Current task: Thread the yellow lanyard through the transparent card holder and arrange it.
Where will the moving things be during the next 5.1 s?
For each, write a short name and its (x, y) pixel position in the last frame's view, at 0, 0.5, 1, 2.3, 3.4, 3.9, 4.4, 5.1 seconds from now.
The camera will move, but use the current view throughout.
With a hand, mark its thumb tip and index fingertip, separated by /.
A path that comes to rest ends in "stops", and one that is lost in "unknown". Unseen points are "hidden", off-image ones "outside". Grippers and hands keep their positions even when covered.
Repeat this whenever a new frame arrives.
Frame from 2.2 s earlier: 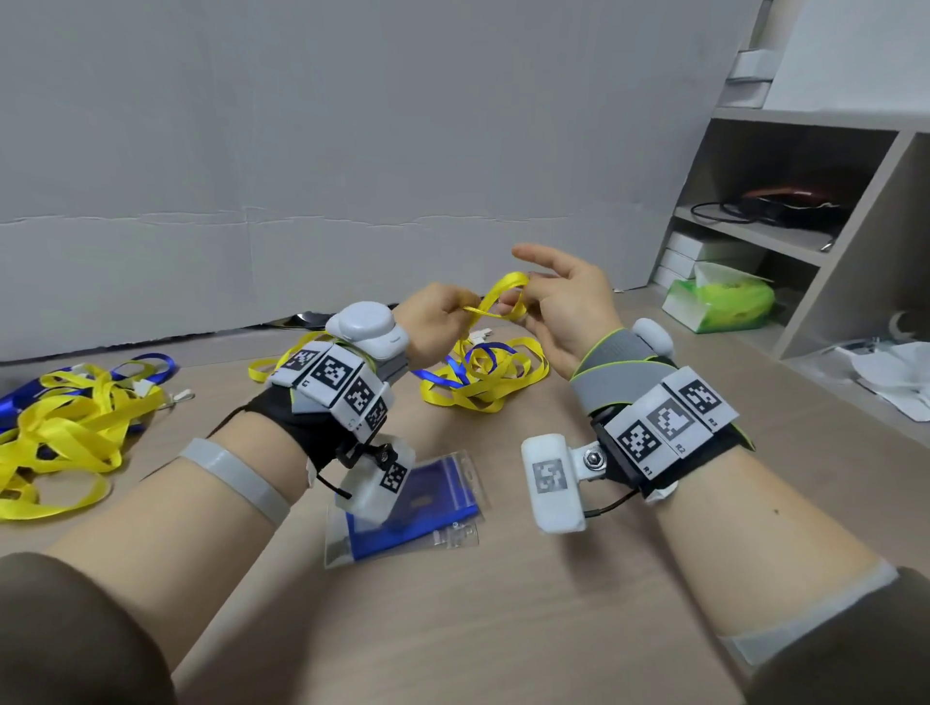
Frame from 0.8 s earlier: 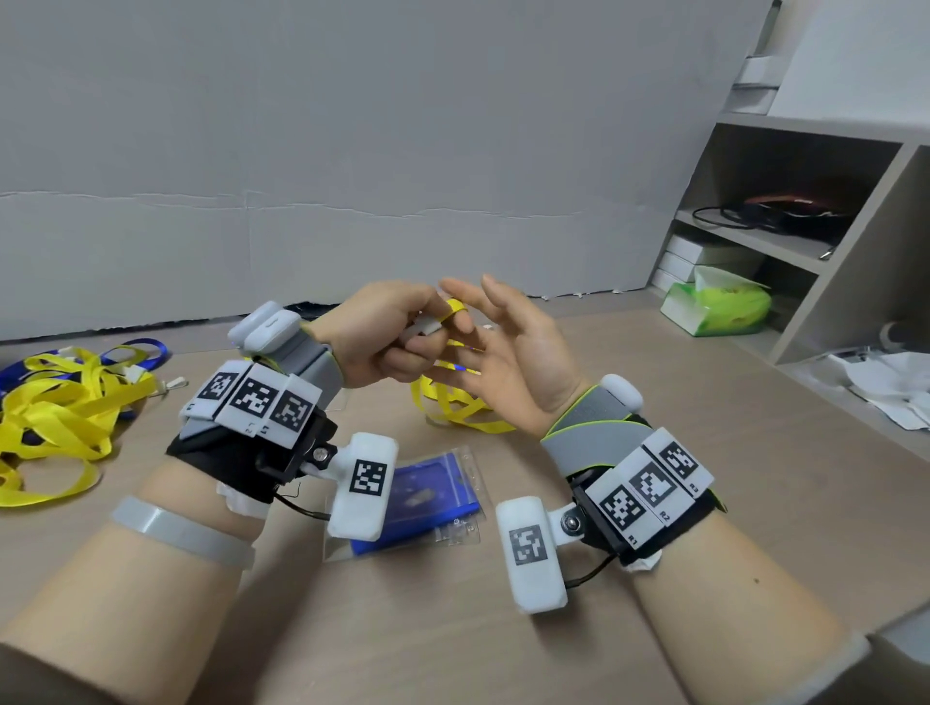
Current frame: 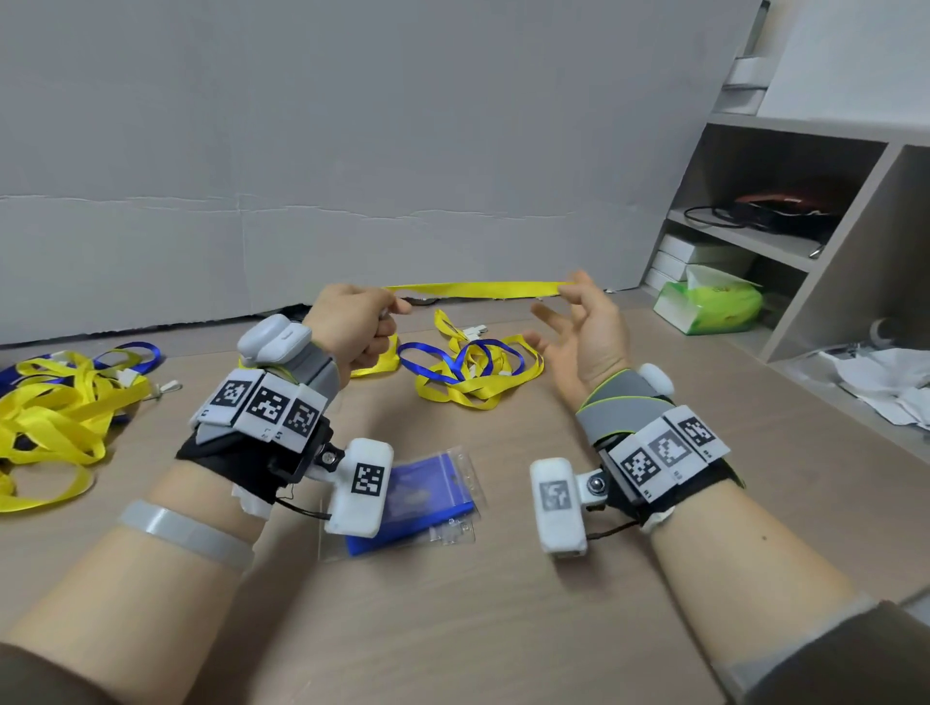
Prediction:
yellow lanyard: (480, 289) (524, 374) (479, 371) (505, 320) (516, 321) (499, 311) (507, 321) (514, 324)
left hand: (387, 304)/(406, 314) (400, 336)/(410, 340) (450, 334)/(444, 343) (473, 350)/(467, 365) (489, 332)/(471, 351) (458, 339)/(478, 318) (459, 372)/(454, 383) (439, 480)/(447, 438)
right hand: (556, 287)/(563, 270) (563, 333)/(570, 330) (499, 325)/(494, 345) (473, 334)/(481, 349) (472, 361)/(476, 359) (471, 347)/(474, 358) (474, 356)/(486, 375) (478, 358)/(489, 376)

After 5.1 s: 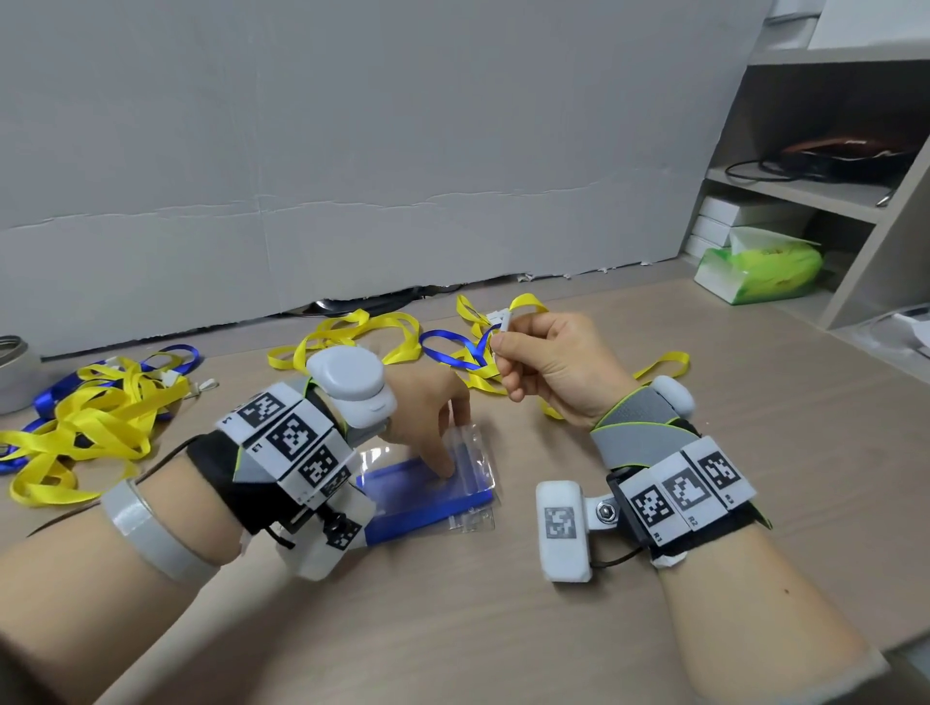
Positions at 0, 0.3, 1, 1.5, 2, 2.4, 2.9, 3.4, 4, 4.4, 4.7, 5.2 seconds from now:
yellow lanyard: (526, 304) (525, 304) (543, 301) (529, 297) (546, 281) (542, 278) (475, 345) (426, 361) (464, 284) (472, 270) (452, 266) (357, 343)
transparent card holder: (433, 472) (448, 365) (470, 353) (439, 393) (466, 320) (461, 321) (432, 275) (362, 263) (352, 256) (419, 323) (417, 308) (347, 345)
left hand: (458, 468)/(466, 424) (459, 361)/(472, 367) (483, 331)/(482, 344) (463, 348)/(491, 352) (468, 309)/(487, 319) (453, 314)/(476, 332) (444, 277)/(452, 286) (356, 262)/(346, 242) (378, 278)/(391, 239) (451, 348)/(483, 325) (438, 326)/(453, 321) (359, 318)/(361, 314)
right hand: (491, 342)/(502, 360) (490, 343)/(502, 361) (503, 330)/(506, 345) (491, 337)/(494, 347) (501, 305)/(502, 314) (493, 299)/(493, 307) (515, 266)/(506, 296) (437, 393)/(432, 402) (515, 281)/(492, 284) (475, 235)/(454, 228) (494, 275)/(479, 251) (509, 374)/(521, 376)

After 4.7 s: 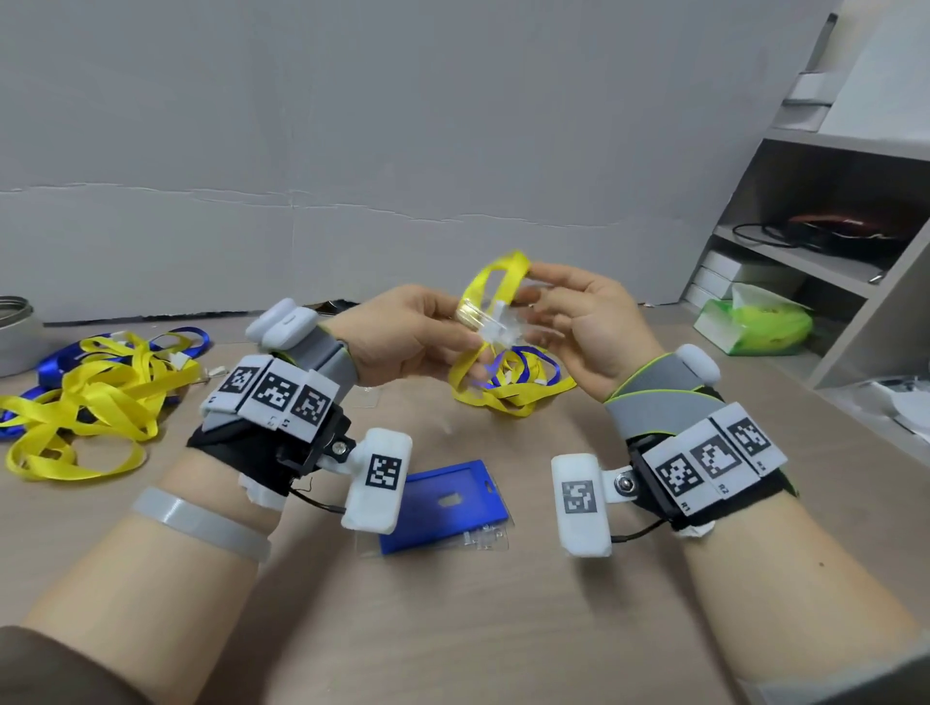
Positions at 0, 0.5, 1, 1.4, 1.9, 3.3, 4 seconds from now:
yellow lanyard: (494, 288) (379, 349) (377, 349) hidden hidden hidden hidden
transparent card holder: (482, 327) (379, 352) (370, 372) hidden hidden hidden hidden
yellow lanyard: hidden (494, 382) (499, 379) (509, 327) (484, 296) (545, 306) (566, 310)
left hand: (475, 344)/(490, 341) (384, 324)/(386, 321) (363, 327)/(353, 316) (524, 358)/(521, 326) (443, 286)/(469, 283) (549, 330)/(525, 303) (504, 325)/(499, 345)
right hand: (532, 302)/(519, 276) (527, 397)/(538, 401) (552, 379)/(552, 395) (539, 317)/(518, 312) (515, 339)/(515, 324) (552, 255)/(542, 259) (623, 283)/(615, 279)

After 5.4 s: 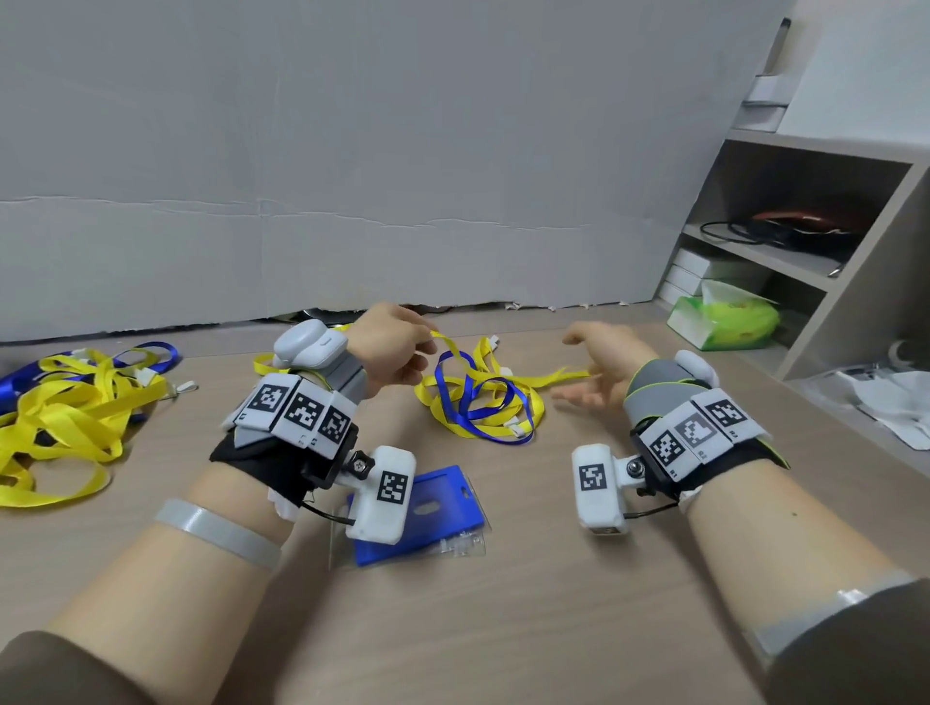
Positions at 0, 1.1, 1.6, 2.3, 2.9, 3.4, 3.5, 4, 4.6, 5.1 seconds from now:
yellow lanyard: (538, 381) (523, 334) (522, 333) (523, 336) (535, 345) (527, 333) (522, 327) (521, 325) (511, 332) (510, 332)
transparent card holder: hidden hidden hidden hidden hidden hidden hidden (443, 539) (437, 515) (432, 496)
blue card holder: (423, 513) (423, 513) (423, 513) (423, 513) (423, 513) (423, 513) (423, 513) (423, 513) (465, 497) (414, 495)
left hand: (423, 337)/(437, 338) (485, 344)/(482, 348) (493, 351)/(483, 360) (480, 350)/(474, 365) (493, 352)/(483, 370) (489, 341)/(486, 349) (481, 341)/(485, 349) (482, 438)/(461, 423) (426, 513)/(454, 472) (440, 521)/(471, 459)
right hand: (562, 344)/(570, 341) (504, 345)/(505, 347) (490, 348)/(491, 357) (489, 344)/(486, 355) (497, 353)/(502, 365) (481, 363)/(487, 371) (481, 364)/(484, 372) (498, 362)/(503, 375) stops

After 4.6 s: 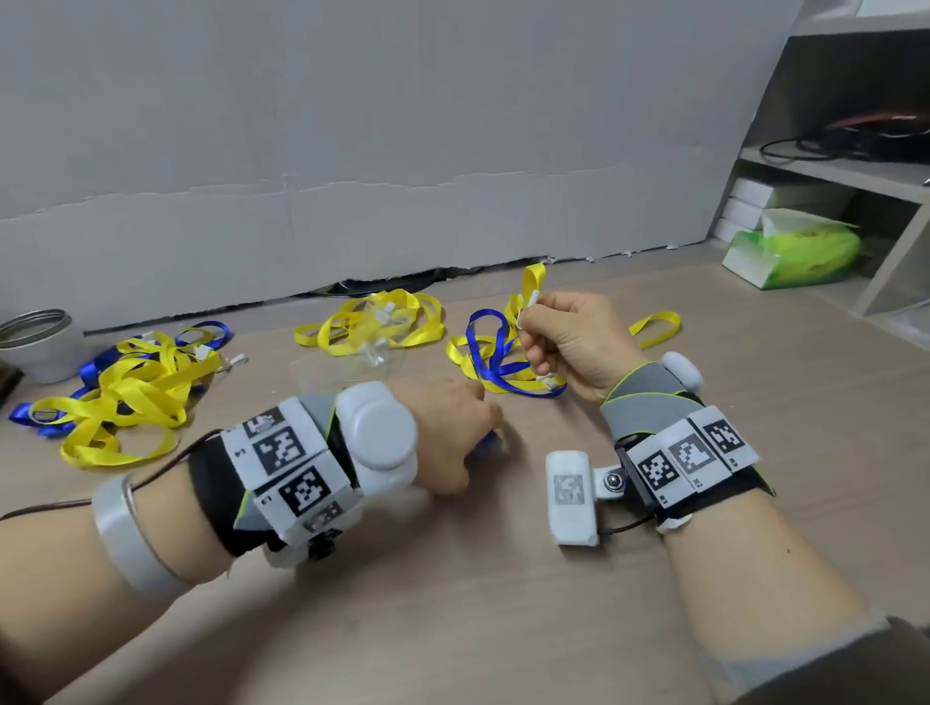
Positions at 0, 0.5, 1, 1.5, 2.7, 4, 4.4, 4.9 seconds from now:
yellow lanyard: (533, 279) (532, 280) (531, 281) (533, 278) (544, 263) (469, 294) (450, 345) (493, 269)
transparent card holder: (468, 466) (463, 448) (474, 450) (488, 390) (506, 302) (426, 248) (380, 259) (413, 230)
blue card holder: (487, 443) (428, 437) stops
left hand: (457, 464)/(485, 425) (471, 471)/(502, 412) (469, 469)/(520, 421) (481, 383)/(487, 379) (497, 298)/(513, 291) (416, 228)/(428, 235) (381, 262)/(359, 244) (406, 244)/(428, 211)
right hand: (519, 317)/(525, 330) (520, 316)/(526, 331) (519, 323)/(525, 332) (519, 318)/(527, 329) (521, 299)/(526, 312) (481, 260)/(447, 315) (467, 382)/(452, 392) (561, 258)/(536, 252)

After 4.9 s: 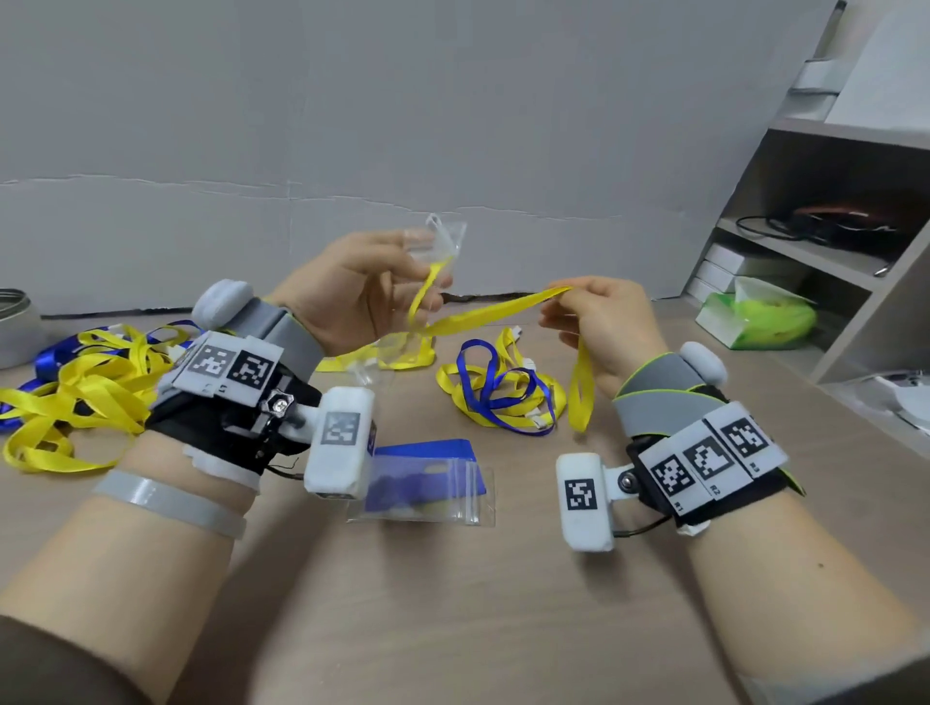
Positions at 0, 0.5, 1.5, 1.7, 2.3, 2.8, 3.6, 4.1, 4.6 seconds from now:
yellow lanyard: (501, 308) (529, 295) (387, 331) (382, 331) hidden hidden hidden hidden hidden
transparent card holder: (432, 262) (502, 349) (369, 357) (361, 356) hidden hidden hidden hidden hidden
yellow lanyard: (497, 387) (497, 387) (497, 387) (497, 387) (548, 327) (586, 295) (539, 288) (572, 263) (573, 297)
left hand: (424, 276)/(445, 244) (498, 372)/(512, 377) (379, 331)/(363, 323) (369, 329)/(346, 316) (503, 316)/(503, 281) (551, 275)/(565, 289) (495, 225)/(517, 241) (582, 273)/(588, 317) (523, 342)/(528, 340)
right hand: (564, 304)/(544, 296) (529, 257)/(509, 251) unknown

